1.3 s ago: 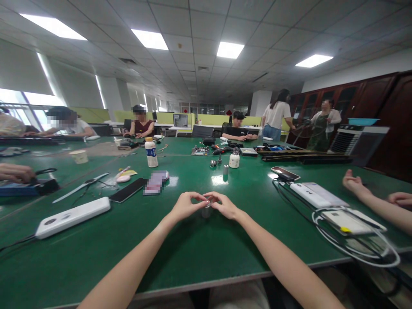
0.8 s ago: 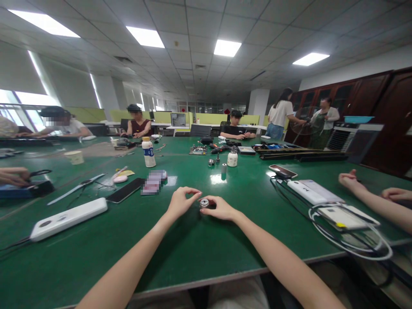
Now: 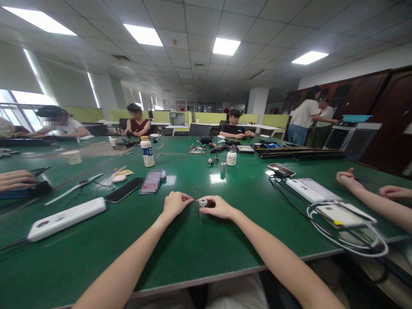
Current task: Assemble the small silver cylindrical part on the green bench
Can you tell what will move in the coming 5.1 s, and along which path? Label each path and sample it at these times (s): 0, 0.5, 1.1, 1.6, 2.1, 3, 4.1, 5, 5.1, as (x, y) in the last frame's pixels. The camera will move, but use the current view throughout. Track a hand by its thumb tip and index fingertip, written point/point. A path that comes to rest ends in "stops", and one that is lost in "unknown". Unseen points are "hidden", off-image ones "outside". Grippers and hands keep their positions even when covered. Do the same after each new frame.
left hand: (193, 199)/(192, 200) (206, 198)/(206, 199) (205, 198)/(205, 201) (206, 201)/(206, 201) (206, 212)/(204, 201) (207, 212)/(205, 206) stops
right hand: (199, 212)/(196, 205) (200, 213)/(201, 210) (199, 214)/(202, 210) (204, 212)/(199, 204) (203, 203)/(198, 193) (213, 200)/(210, 197) (203, 196)/(203, 191) (207, 194)/(206, 189) (203, 197)/(202, 192)

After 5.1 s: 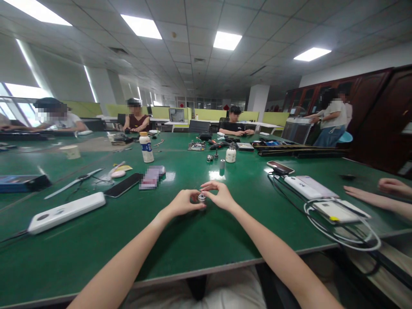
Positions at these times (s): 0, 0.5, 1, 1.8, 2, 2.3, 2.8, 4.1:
left hand: (206, 207)/(205, 201) (206, 207)/(204, 201) (206, 207)/(203, 202) (207, 204)/(204, 195) (205, 196)/(203, 196) (198, 190)/(197, 191) (203, 193)/(203, 193) (206, 207)/(205, 191)
right hand: (202, 193)/(201, 188) (203, 192)/(202, 187) (213, 195)/(211, 193) (208, 189)/(206, 185) (205, 208)/(199, 198) (198, 210)/(198, 203) (198, 209)/(198, 202) (199, 198)/(197, 191)

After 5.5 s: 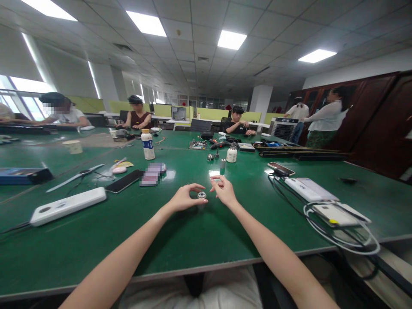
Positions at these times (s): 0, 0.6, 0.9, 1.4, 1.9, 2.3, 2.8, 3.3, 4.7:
left hand: (206, 201)/(205, 190) (195, 191)/(194, 191) (195, 190)/(194, 191) (204, 194)/(204, 195) (204, 195)/(206, 187) (203, 190)/(203, 184) (198, 188)/(198, 185) (204, 195)/(205, 187) (205, 204)/(204, 187)
right hand: (211, 180)/(209, 179) (198, 206)/(199, 196) (198, 207)/(198, 196) (198, 207)/(200, 198) (199, 209)/(200, 200) (199, 209)/(200, 200) (201, 210)/(203, 202) (203, 210)/(203, 202) (210, 191)/(206, 189)

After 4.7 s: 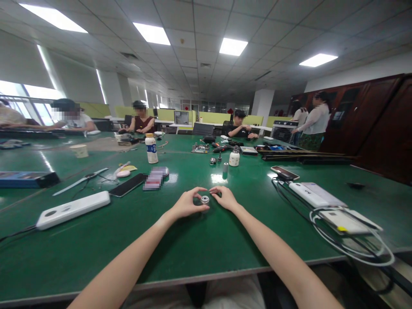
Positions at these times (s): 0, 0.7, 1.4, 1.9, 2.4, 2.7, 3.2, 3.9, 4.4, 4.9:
right hand: (213, 195)/(209, 192) (205, 193)/(203, 191) (205, 192)/(203, 186) (212, 193)/(211, 189) (205, 192)/(205, 187) (204, 192)/(204, 189) (206, 188)/(206, 183) (216, 194)/(214, 191) (205, 191)/(205, 187) (204, 190)/(201, 185)

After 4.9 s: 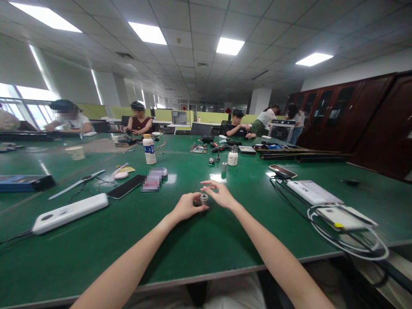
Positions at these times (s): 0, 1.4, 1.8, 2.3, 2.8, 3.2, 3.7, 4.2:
left hand: (208, 208)/(207, 199) (209, 208)/(207, 201) (209, 208)/(207, 201) (209, 208)/(206, 201) (209, 208)/(207, 201) (208, 208)/(207, 201) (208, 196)/(205, 195) (195, 197)/(195, 196)
right hand: (203, 190)/(200, 186) (205, 193)/(204, 189) (205, 188)/(206, 184) (212, 189)/(211, 185) (204, 192)/(203, 189) (203, 195)/(202, 191) (212, 182)/(212, 179) (214, 182)/(212, 180)

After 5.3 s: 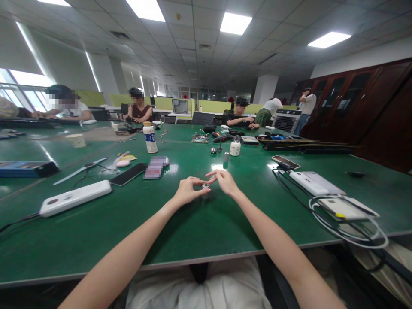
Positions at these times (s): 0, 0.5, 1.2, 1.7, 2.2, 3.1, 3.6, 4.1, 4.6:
left hand: (210, 190)/(208, 185) (210, 191)/(208, 186) (210, 191)/(208, 185) (210, 191)/(209, 185) (205, 180)/(205, 180) (207, 183)/(207, 183) (210, 194)/(208, 180) stops
right hand: (216, 175)/(206, 177) (205, 183)/(203, 176) (211, 179)/(211, 173) (205, 181)/(205, 176) (215, 170)/(214, 169) (215, 172)/(214, 170) (209, 175)/(207, 172) (210, 177)/(210, 171) (208, 181)/(208, 174)

